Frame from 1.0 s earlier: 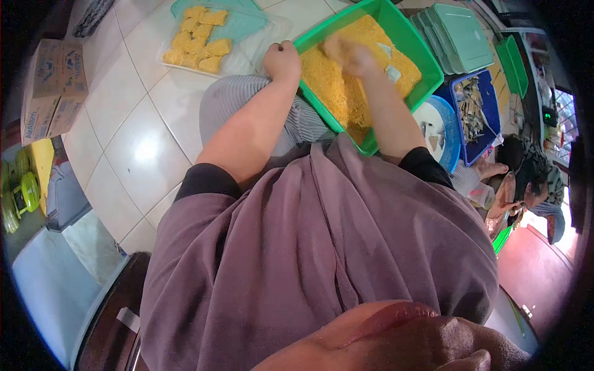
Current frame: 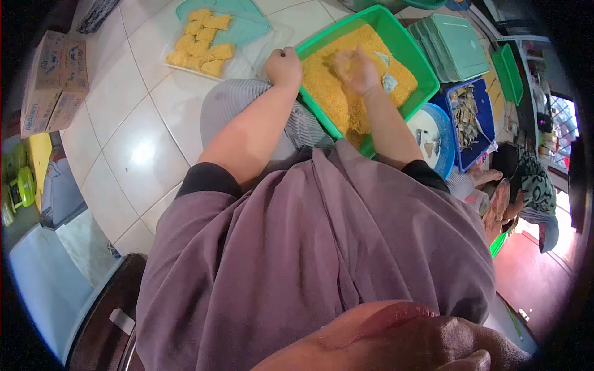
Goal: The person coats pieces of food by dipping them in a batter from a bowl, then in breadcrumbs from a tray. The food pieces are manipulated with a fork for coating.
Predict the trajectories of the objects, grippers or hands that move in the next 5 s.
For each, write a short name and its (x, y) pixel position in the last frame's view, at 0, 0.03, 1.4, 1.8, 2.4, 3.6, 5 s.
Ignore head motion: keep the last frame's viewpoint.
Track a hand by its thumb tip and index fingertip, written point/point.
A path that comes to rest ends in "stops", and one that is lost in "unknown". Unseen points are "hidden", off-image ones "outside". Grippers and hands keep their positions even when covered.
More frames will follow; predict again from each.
breadcrumb-coated food piece: (342, 63) (347, 59) (363, 66) (360, 65) (361, 67) (355, 72) (354, 64)
right hand: (353, 50)/(342, 52) (355, 46)/(345, 48) (368, 69)/(375, 57) (368, 67)/(374, 56) (368, 61)/(370, 55) (350, 88)/(355, 89) (361, 44)/(360, 52)

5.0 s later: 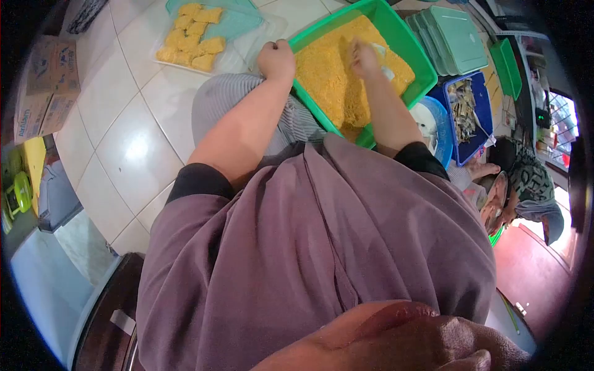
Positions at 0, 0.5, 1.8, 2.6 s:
breadcrumb-coated food piece: (350, 56) (354, 60) (355, 17) (216, 30)
right hand: (357, 36)/(356, 44) (357, 62)/(354, 51) (355, 13)/(348, 12) (219, 32)/(207, 29)

